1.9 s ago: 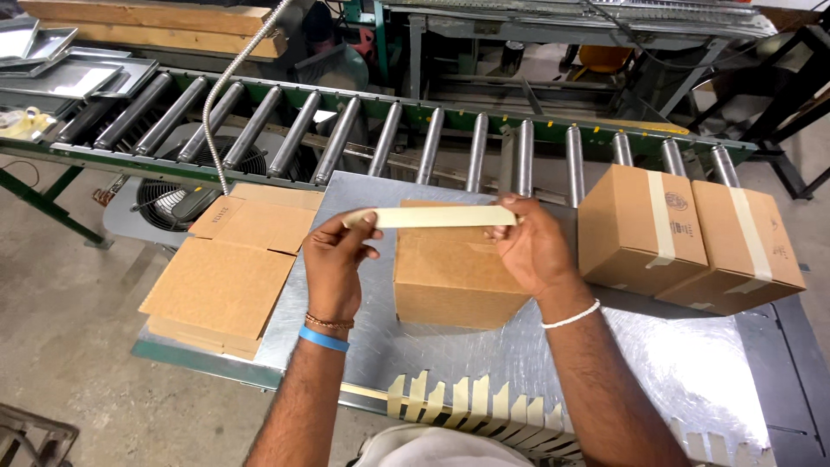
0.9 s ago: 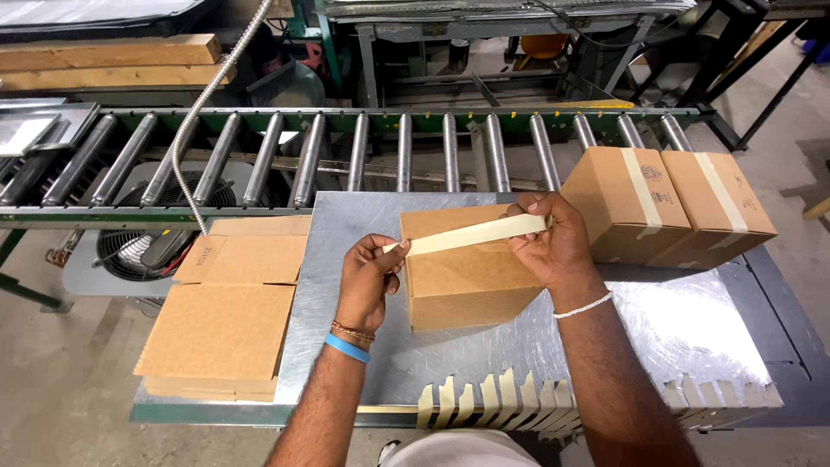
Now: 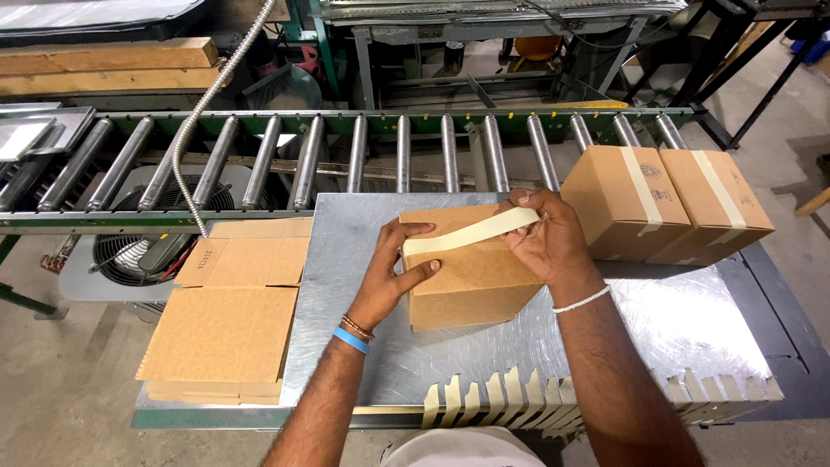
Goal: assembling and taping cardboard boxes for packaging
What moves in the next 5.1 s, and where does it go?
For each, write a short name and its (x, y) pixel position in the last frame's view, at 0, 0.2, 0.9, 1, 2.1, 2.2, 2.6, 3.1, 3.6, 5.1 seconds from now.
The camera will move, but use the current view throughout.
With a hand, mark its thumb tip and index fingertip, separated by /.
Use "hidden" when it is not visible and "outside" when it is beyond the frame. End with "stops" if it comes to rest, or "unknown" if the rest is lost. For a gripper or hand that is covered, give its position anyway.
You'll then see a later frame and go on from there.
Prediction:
brown cardboard box: (467, 269) (469, 264) (468, 265) (468, 266) (473, 264) (467, 265) (464, 265) (465, 263) (444, 285) (424, 291)
strip of masking tape: (469, 233) (470, 231) (466, 242) (465, 242) (467, 241) (465, 242) (464, 243) (465, 261) hidden hidden
left hand: (441, 265)/(431, 227) (438, 263)/(429, 230) (437, 262)/(430, 229) (437, 262)/(430, 229) (476, 273)/(437, 229) (449, 275)/(408, 230) (437, 277)/(408, 228) (437, 296)/(398, 239) (389, 322)/(368, 275) (402, 300)/(398, 254)
right hand: (522, 203)/(539, 210) (531, 205)/(542, 212) (527, 226)/(533, 239) (527, 226)/(532, 238) (520, 228)/(530, 240) (520, 228)/(530, 243) (523, 238)/(503, 258) (553, 239)/(533, 262) (524, 316)/(518, 259) (451, 285)/(465, 271)

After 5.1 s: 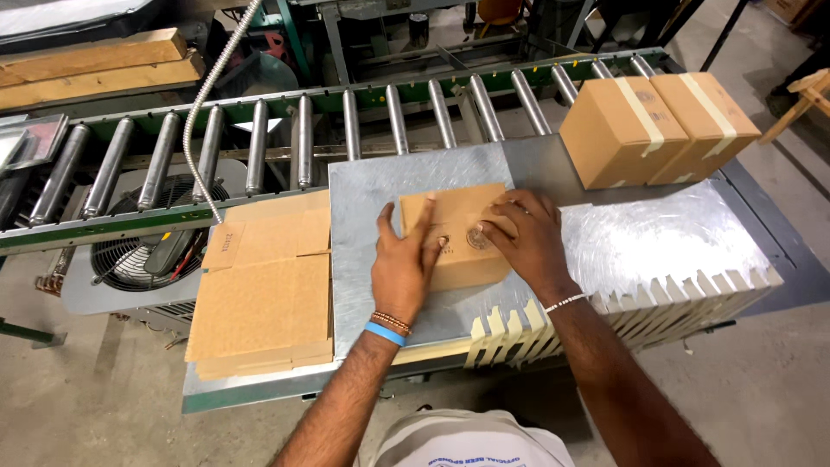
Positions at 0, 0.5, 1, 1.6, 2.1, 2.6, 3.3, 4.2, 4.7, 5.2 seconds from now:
strip of masking tape: (476, 342) (476, 342) (476, 356) (491, 432) (441, 254) (428, 217) (438, 219) (451, 215) (455, 216) (459, 210)
left hand: (443, 242)/(432, 200) (462, 267)/(433, 217) (458, 262)/(431, 213) (456, 264)/(428, 215) (456, 264)/(431, 219) (390, 228)/(434, 243) (411, 232)/(397, 249) (392, 229)/(389, 237) (392, 234)/(396, 248) (438, 247)/(425, 212)
right hand: (481, 226)/(492, 212) (488, 312)/(489, 304) (475, 339)/(480, 343) (487, 388)/(485, 375) (466, 187)/(469, 182) (470, 185)/(474, 187) (484, 184)/(490, 188) (508, 194)/(515, 194) (508, 200)/(517, 197) (505, 195)/(511, 194)

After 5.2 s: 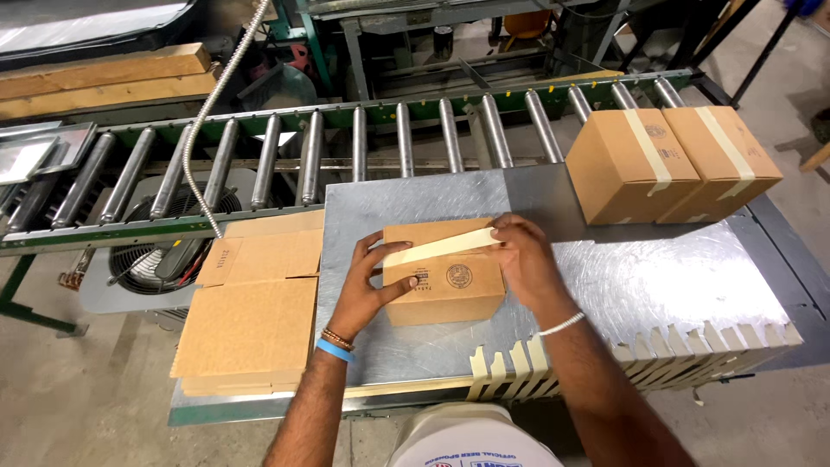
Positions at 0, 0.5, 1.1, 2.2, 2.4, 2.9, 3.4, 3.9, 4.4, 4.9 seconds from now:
brown cardboard box: (444, 272) (443, 271) (442, 269) (442, 271) (449, 268) (527, 196) (566, 177) stops
brown cardboard box: (253, 301) (253, 301) (253, 301) (253, 301) (253, 301) (253, 301) (253, 301) (255, 304) (213, 311) (398, 310)
strip of masking tape: (441, 246) (442, 254) (441, 256) (444, 255) (453, 253) (531, 179) (569, 151) (572, 161) stops
left hand: (418, 282)/(409, 245) (418, 284)/(409, 247) (468, 289)/(468, 249) (438, 301)/(399, 249) (427, 305)/(410, 234) (453, 236)/(428, 192) (311, 275)/(284, 276) (272, 352)/(243, 385) (158, 357)/(139, 361) (243, 295)/(298, 256)
right hand: (492, 232)/(498, 231) (500, 248)/(509, 256) (488, 246)/(500, 260) (505, 280)/(509, 281) (491, 323)/(500, 237) (513, 243)/(552, 210) (523, 201)/(580, 161) (470, 245)/(497, 230) (456, 271)/(482, 257) (472, 341)/(477, 287)

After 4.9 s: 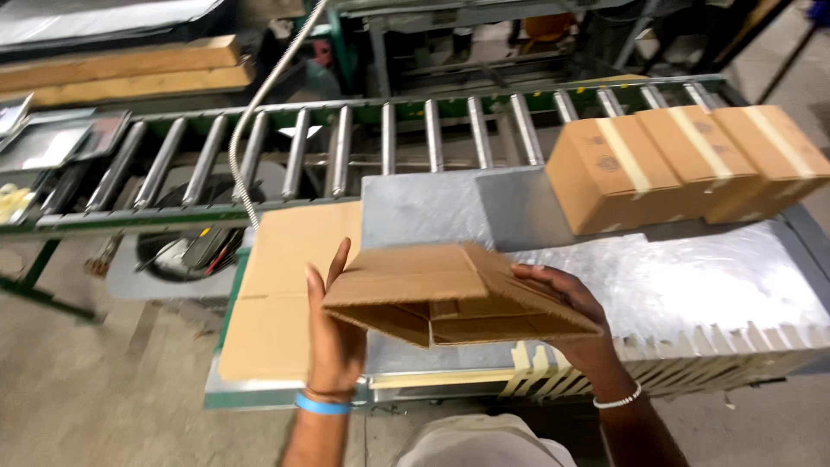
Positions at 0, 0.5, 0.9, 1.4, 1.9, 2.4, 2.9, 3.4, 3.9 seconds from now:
brown cardboard box: (454, 293) (505, 241) (506, 226) (496, 228) (494, 230) (498, 235) stops
strip of masking tape: (519, 368) (519, 368) (519, 368) (519, 368) (519, 368) (519, 368) (530, 376) (503, 385) (499, 228)
left hand: (306, 271)/(350, 239) (466, 220)/(419, 208) (426, 193)/(455, 181) (488, 282)/(477, 210) (492, 271)/(480, 205) (490, 272)/(477, 206) (485, 269)/(473, 203) (487, 269)/(474, 202) (477, 265)/(476, 202)
right hand: (528, 325)/(533, 272) (535, 299)/(553, 217) (523, 230)/(579, 167) (520, 226)/(523, 183) (523, 228)/(520, 193) (515, 348)/(513, 323) (543, 401)/(547, 412) (550, 345)/(543, 342) (521, 178)/(522, 164)

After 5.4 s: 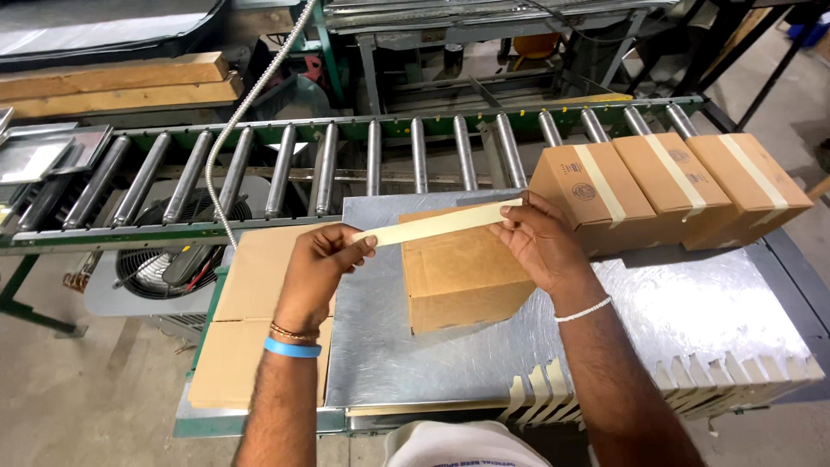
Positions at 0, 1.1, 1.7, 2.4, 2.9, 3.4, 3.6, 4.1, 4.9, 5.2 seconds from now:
brown cardboard box: (464, 269) (464, 269) (468, 267) (467, 266) (466, 266) (463, 267) (466, 269) (461, 249) (448, 287) (454, 296)
strip of masking tape: (438, 223) (466, 237) (466, 237) (468, 241) (461, 244) (466, 243) (469, 244) (468, 322) hidden hidden
left hand: (374, 244)/(372, 245) (394, 260)/(393, 265) (441, 268)/(428, 231) (433, 266)/(424, 218) (519, 283)/(476, 235) (464, 291)/(417, 238) (448, 282)/(411, 235) (347, 289)/(385, 304) (418, 319)/(389, 268) (422, 301)/(396, 265)
right hand: (503, 214)/(519, 211) (522, 223)/(546, 226) (527, 222)/(539, 232) (514, 232)/(524, 240) (514, 237)/(526, 242) (509, 251)/(498, 266) (523, 254)/(515, 263) (593, 253)/(539, 269) (496, 306)/(486, 298) (488, 299)/(486, 245)

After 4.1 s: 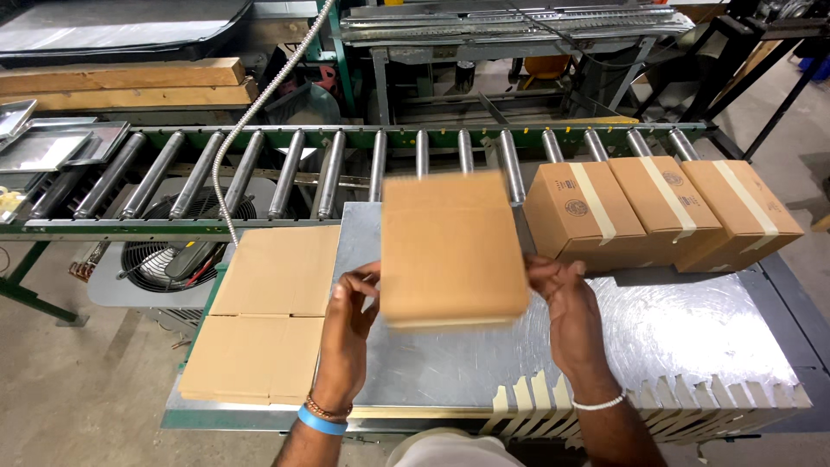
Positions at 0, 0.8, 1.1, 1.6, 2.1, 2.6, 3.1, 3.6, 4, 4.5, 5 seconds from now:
brown cardboard box: (451, 253) (438, 291) (443, 300) (449, 295) (448, 302) stops
strip of masking tape: (498, 406) (498, 406) (498, 406) (498, 406) (498, 406) (498, 413) (498, 420) outside (451, 432) (458, 303) (441, 272)
left hand: (338, 284)/(374, 302) (406, 319)/(382, 269) (411, 302)/(389, 266) (423, 296)/(386, 245) (451, 330)/(431, 275) (448, 329)/(425, 274) (444, 323)/(422, 270) (440, 323)/(420, 271) (438, 324)/(422, 271) (425, 311)/(426, 272) (435, 301)/(427, 281)
right hand: (580, 264)/(528, 278) (484, 311)/(475, 303) (476, 304)/(478, 252) (467, 285)/(509, 225) (488, 306)/(487, 270) (504, 387)/(500, 379) (500, 395)/(500, 373) outside (474, 377)/(472, 364) (458, 257)/(459, 253) (466, 254)/(468, 253)

